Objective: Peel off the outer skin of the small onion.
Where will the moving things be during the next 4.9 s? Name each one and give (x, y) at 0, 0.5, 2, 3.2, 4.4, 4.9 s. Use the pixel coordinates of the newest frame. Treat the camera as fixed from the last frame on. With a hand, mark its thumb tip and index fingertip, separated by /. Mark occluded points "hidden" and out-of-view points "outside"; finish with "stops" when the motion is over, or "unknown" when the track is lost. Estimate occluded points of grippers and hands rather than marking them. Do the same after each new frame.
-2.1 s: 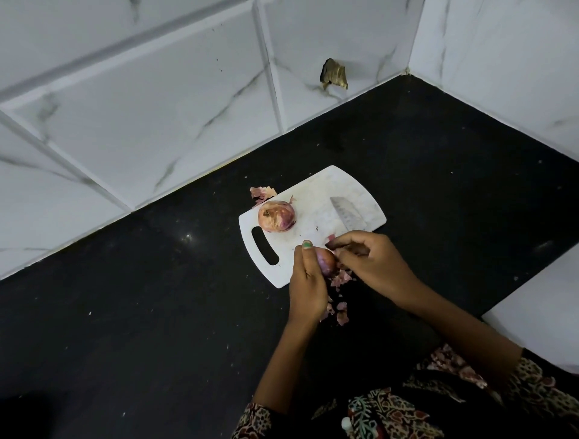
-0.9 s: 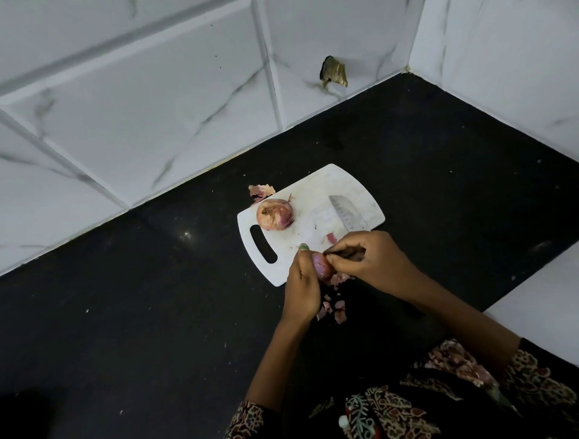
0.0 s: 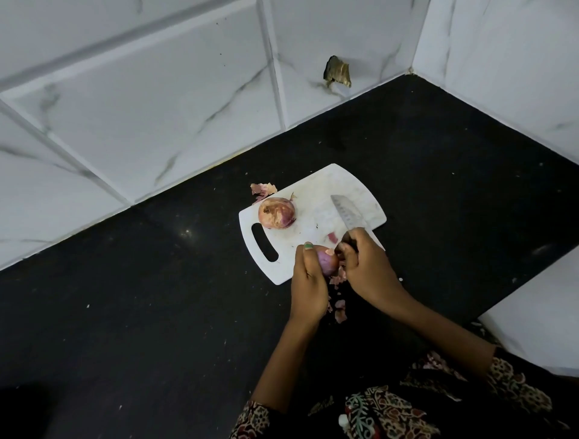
left hand: (307, 245)/(324, 254) (307, 244)/(324, 254) (308, 250)/(320, 262) (307, 255)/(319, 266) (311, 248)/(324, 261) (308, 246)/(324, 259)
right hand: (343, 241)/(340, 244) (329, 244)/(332, 246) (323, 267)/(325, 259) (321, 273)/(326, 264) (329, 251)/(329, 250) (319, 268)/(319, 253)

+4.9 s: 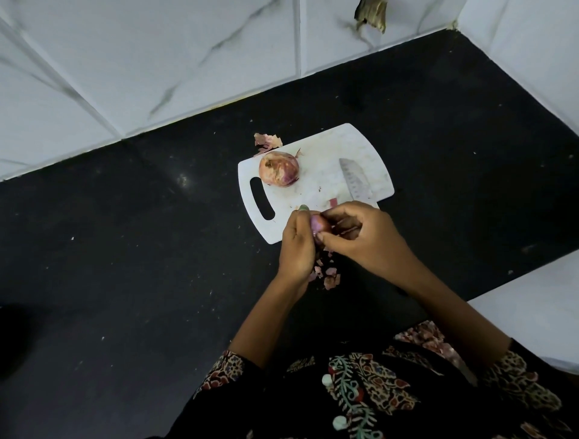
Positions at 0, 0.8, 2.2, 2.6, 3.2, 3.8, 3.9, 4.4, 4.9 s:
small purple onion: (317, 225) (317, 228) (320, 234) (318, 235) (313, 237) (313, 229) stops
left hand: (309, 209)/(323, 225) (306, 204)/(328, 227) (313, 215)/(331, 224) (298, 203)/(328, 224) (291, 198)/(324, 229) (294, 205)/(315, 216) (297, 206)/(314, 214) (303, 212)/(316, 218) (301, 215)/(315, 217)
right hand: (317, 234)/(319, 218) (325, 224)/(328, 221) (331, 228)/(331, 227) (350, 203)/(348, 201) (323, 241)/(326, 233) (324, 231)/(322, 221) (321, 230)/(320, 219) (318, 233)/(319, 223) (313, 232)/(318, 221)

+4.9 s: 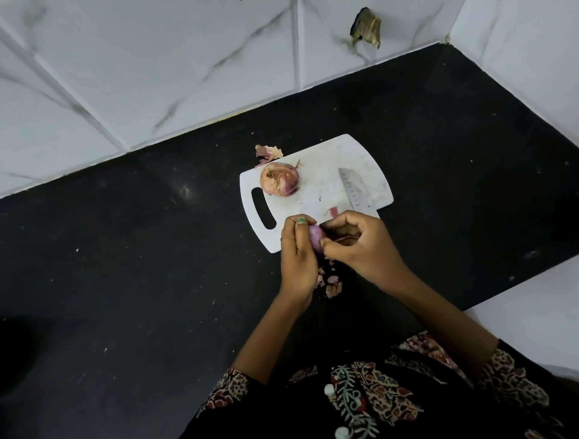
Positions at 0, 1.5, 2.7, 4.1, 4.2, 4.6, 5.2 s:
small purple onion: (315, 238) (316, 230) (320, 237) (325, 244) (321, 241) stops
left hand: (302, 224)/(315, 225) (309, 218)/(321, 215) (307, 218)/(324, 237) (313, 229)/(336, 233) (310, 228)/(330, 232) (309, 222)/(332, 231) (318, 226)/(325, 244)
right hand: (314, 241)/(319, 230) (314, 235)/(316, 224) (326, 242)/(319, 228) (363, 225)/(358, 225) (360, 223)/(355, 225) (321, 227)/(319, 219) (321, 249)/(322, 229)

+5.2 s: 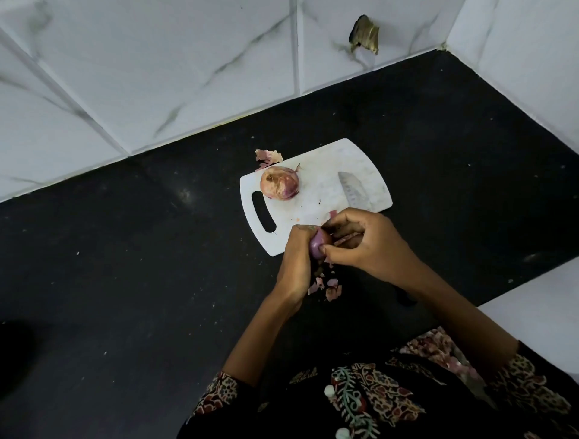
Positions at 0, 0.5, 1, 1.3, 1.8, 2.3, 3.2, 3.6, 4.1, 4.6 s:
small purple onion: (318, 243) (319, 244) (323, 252) (319, 245) (315, 247) (302, 246) (322, 242) (347, 203) (351, 202) (312, 207)
left hand: (317, 229)/(325, 247) (316, 228)/(329, 244) (321, 236)/(330, 247) (317, 223)/(326, 248) (308, 231)/(331, 235) (284, 215)/(312, 235) (303, 225)/(322, 226) (324, 226)/(298, 198) (343, 215)/(321, 187) (312, 247)/(323, 237)
right hand: (320, 251)/(322, 232) (323, 249)/(320, 231) (339, 241)/(329, 236) (322, 253)/(326, 239) (359, 226)/(359, 224) (349, 221)/(342, 219) (314, 254)/(317, 228) (338, 211)/(345, 192) (342, 213)/(348, 190) (306, 219)/(309, 198)

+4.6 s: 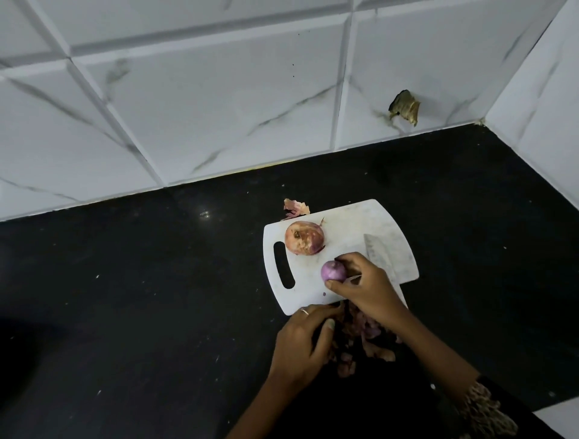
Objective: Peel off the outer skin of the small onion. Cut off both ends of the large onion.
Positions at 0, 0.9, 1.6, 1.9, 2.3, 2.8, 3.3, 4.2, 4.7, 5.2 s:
small purple onion: (334, 272) (322, 277) (322, 277) (322, 277) (322, 277) (322, 277) (322, 277) (322, 277) (314, 252) (305, 229)
large unpeeled onion: (304, 238) (304, 238) (294, 240) (303, 260) (343, 326) (357, 338) (325, 343) (294, 326) (292, 312) (299, 306)
loose piece of onion skin: (296, 208) (296, 208) (350, 220) (376, 322) hidden hidden hidden hidden hidden hidden
pile of onion peels: (360, 335) (360, 335) (360, 335) (360, 335) (360, 335) (360, 335) (360, 335) (338, 359) (347, 352) (347, 352)
left hand: (330, 318)/(343, 307) (316, 251)/(287, 230) (314, 243)/(280, 235) (327, 269)/(297, 249) (378, 355)/(350, 314) (375, 351)/(364, 325) (317, 317)/(336, 323) (283, 300)/(303, 306) (282, 281)/(299, 291) (290, 277)/(305, 285)
right hand: (326, 283)/(333, 261) (305, 196)/(306, 185) (345, 213)/(357, 224) (379, 321)/(377, 331) (362, 329)/(352, 298) (388, 318)/(383, 325) (394, 326)/(387, 333) (337, 329)/(332, 321) (308, 261)/(310, 238) (295, 243)/(308, 210)

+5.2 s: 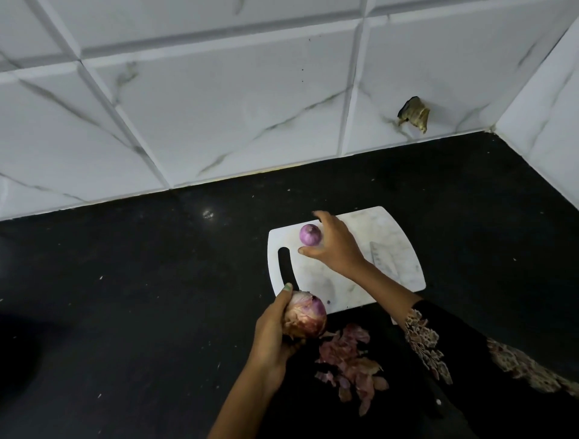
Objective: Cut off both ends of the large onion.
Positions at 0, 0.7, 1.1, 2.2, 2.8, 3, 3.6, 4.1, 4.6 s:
large unpeeled onion: (303, 314) (340, 276) (336, 282) (344, 275) (345, 274) (347, 274) (347, 273) stops
kitchen knife with black handle: (383, 262) (383, 262) (416, 293) (423, 277) (409, 275) (402, 266) (390, 261) (389, 277) (401, 282)
left hand: (295, 285)/(310, 294) (342, 269)/(333, 252) (335, 277)/(328, 259) (351, 267)/(335, 259) (353, 268)/(338, 260) (355, 267)/(340, 263) (355, 267)/(340, 263) (355, 267)/(340, 264) (360, 265)/(344, 262)
right hand: (300, 249)/(314, 216) (345, 302)/(346, 280) (394, 316)/(413, 295) (381, 301)/(380, 256) (384, 306)/(383, 255) (382, 302)/(378, 249) (378, 299)/(373, 247) (382, 308)/(376, 256) (384, 308)/(380, 257)

